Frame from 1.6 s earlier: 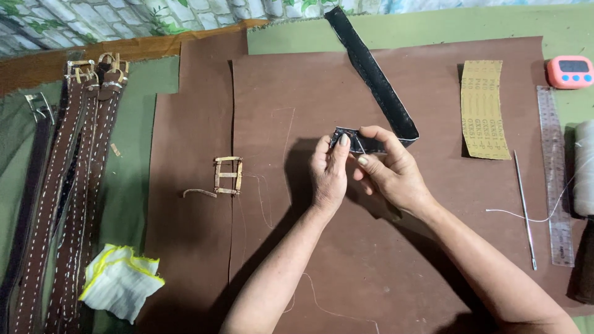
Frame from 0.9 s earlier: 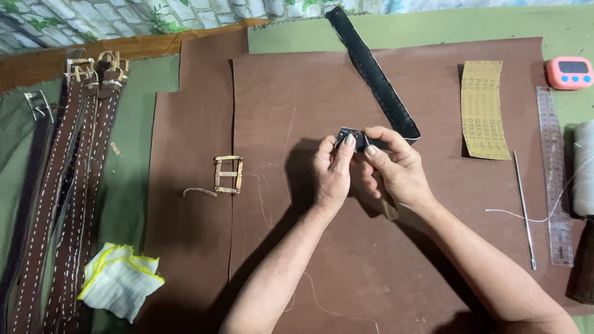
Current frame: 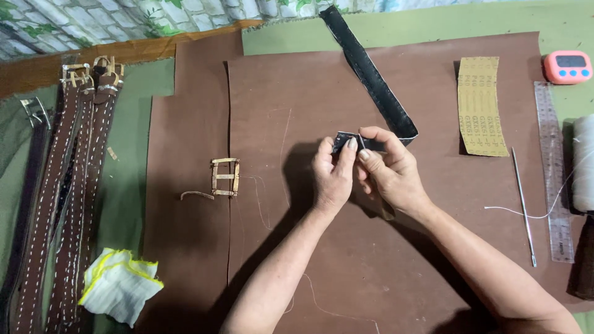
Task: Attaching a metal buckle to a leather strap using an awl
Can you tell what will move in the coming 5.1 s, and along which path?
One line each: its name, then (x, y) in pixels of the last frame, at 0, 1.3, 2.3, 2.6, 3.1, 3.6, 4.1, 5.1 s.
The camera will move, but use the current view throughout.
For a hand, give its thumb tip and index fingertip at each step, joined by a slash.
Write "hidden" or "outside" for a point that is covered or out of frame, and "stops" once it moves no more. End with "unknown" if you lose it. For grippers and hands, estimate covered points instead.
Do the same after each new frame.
black leather strap: (384, 95) (383, 93) (385, 94) (386, 94) (385, 94) (382, 94) (389, 98) (397, 90)
wooden-handled awl: (375, 182) (374, 162) (379, 159) (378, 157) (383, 182) (385, 178) (401, 160) (379, 153)
left hand: (348, 141)/(349, 155) (352, 136)/(349, 142) (349, 137)/(344, 141) (351, 138)/(347, 142) (347, 137)/(343, 140) (338, 133)/(338, 135) (358, 144)/(356, 134) (344, 136)/(348, 138)
right hand: (362, 153)/(362, 131) (369, 152)/(364, 125) (371, 149)/(373, 142) (371, 147)/(372, 141) (363, 151)/(363, 152) (368, 149)/(365, 140) (379, 143)/(382, 130) (366, 150)/(368, 135)

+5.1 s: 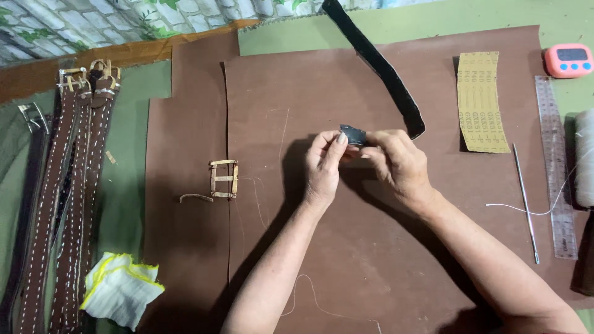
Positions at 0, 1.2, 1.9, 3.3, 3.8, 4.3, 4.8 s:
black leather strap: (395, 88) (403, 96) (402, 95) (405, 92) (405, 94) (407, 90) (409, 88)
wooden-handled awl: (379, 152) (374, 167) (376, 169) (376, 171) (381, 182) (384, 184) (397, 173)
left hand: (343, 136)/(347, 137) (339, 135)/(344, 135) (340, 135)/(344, 136) (344, 134)/(348, 136) (345, 134)/(348, 138) (350, 150)/(350, 117) (334, 131)/(339, 129)
right hand: (366, 150)/(367, 134) (361, 160)/(353, 138) (368, 161)/(355, 140) (362, 158)/(353, 139) (362, 155)/(356, 131) (361, 155)/(356, 132) (374, 138)/(371, 130)

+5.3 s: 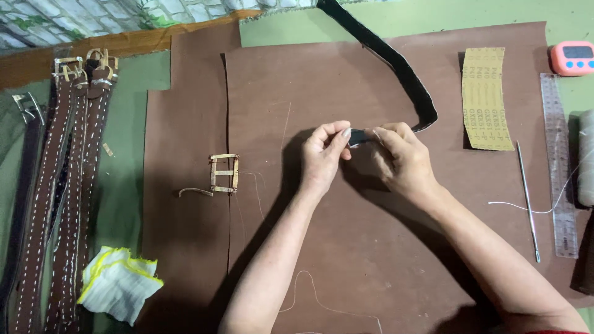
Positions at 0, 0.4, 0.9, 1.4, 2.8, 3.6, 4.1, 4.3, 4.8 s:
wooden-handled awl: (384, 153) (381, 151) (381, 153) (392, 150) (375, 167) (375, 166) (387, 179) stops
left hand: (346, 132)/(344, 124) (361, 139)/(355, 125) (356, 138)/(352, 125) (345, 132)/(342, 120) (338, 128)/(329, 113) (345, 131)/(337, 117) (349, 130)/(346, 121) (351, 132)/(349, 115) (345, 135)/(349, 128)
right hand: (374, 146)/(368, 134) (374, 146)/(374, 143) (367, 149)/(365, 143) (371, 145)/(375, 127) (362, 150)/(358, 133) (359, 153)/(355, 139) (372, 138)/(370, 123) (374, 136)/(373, 122) (366, 147)/(362, 128)

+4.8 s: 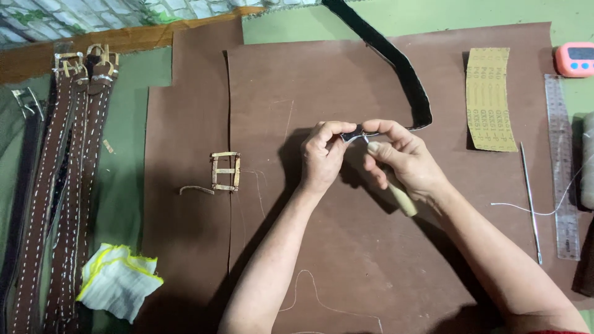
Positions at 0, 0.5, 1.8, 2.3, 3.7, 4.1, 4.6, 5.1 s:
wooden-handled awl: (391, 182) (390, 180) (396, 176) (406, 180) (406, 182) (403, 181) (388, 160) (402, 177)
left hand: (348, 134)/(353, 127) (352, 134)/(358, 129) (349, 132)/(352, 127) (351, 134)/(356, 128) (354, 138)/(357, 130) (358, 139)/(361, 131) stops
right hand: (371, 147)/(367, 128) (376, 138)/(373, 124) (371, 146)/(361, 130) (379, 148)/(367, 131) (374, 148)/(368, 132) (379, 140)/(374, 129) (379, 137)/(376, 122) (374, 147)/(366, 132)

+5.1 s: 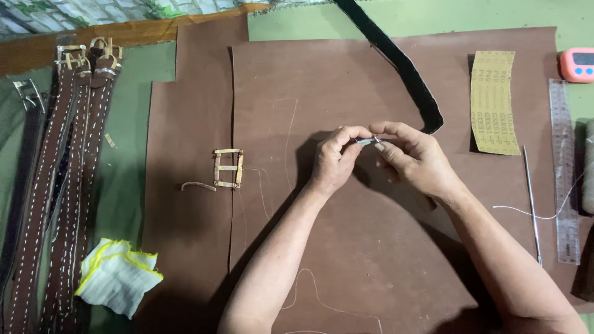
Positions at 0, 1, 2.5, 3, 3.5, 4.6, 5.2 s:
black leather strap: (419, 90) (420, 88) (418, 90) (425, 93) (426, 80) (421, 80) (423, 85)
wooden-handled awl: (407, 177) (412, 168) (387, 165) (388, 162) (395, 178) (412, 174) (416, 155)
left hand: (361, 140)/(369, 132) (363, 139)/(364, 128) (361, 137)/(361, 126) (357, 129)/(363, 130) (363, 129)/(367, 130) (368, 138)/(368, 137) (379, 142)/(377, 141)
right hand: (379, 146)/(372, 131) (388, 137)/(386, 133) (372, 147)/(371, 129) (377, 141)/(373, 127) (375, 145)/(376, 123) (383, 169)/(389, 131) (404, 134)/(399, 129)

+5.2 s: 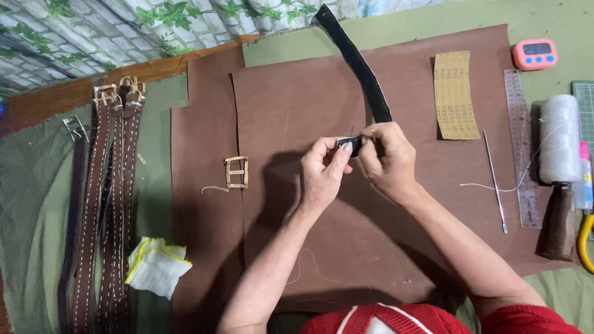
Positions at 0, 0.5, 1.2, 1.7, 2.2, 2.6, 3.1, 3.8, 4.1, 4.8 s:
black leather strap: (376, 97) (366, 110) (363, 109) (362, 109) (364, 114) (369, 113) (354, 114) stops
wooden-handled awl: (379, 151) (385, 181) (375, 172) (379, 177) (393, 187) (376, 186) (381, 181) (378, 207) stops
left hand: (347, 144)/(347, 143) (343, 157)/(343, 157) (343, 157)/(343, 160) (342, 161)/(343, 159) (335, 161)/(334, 152) (327, 171)/(330, 172) (341, 182)/(342, 176) (349, 179)/(347, 171) stops
right hand: (368, 136)/(363, 132) (371, 150)/(368, 145) (362, 157)/(360, 150) (370, 154)/(365, 150) (369, 168)/(366, 162) (356, 166)/(357, 156) (370, 170)/(361, 160) (357, 178)/(366, 161) (363, 179)/(367, 160) (365, 181)/(368, 158)

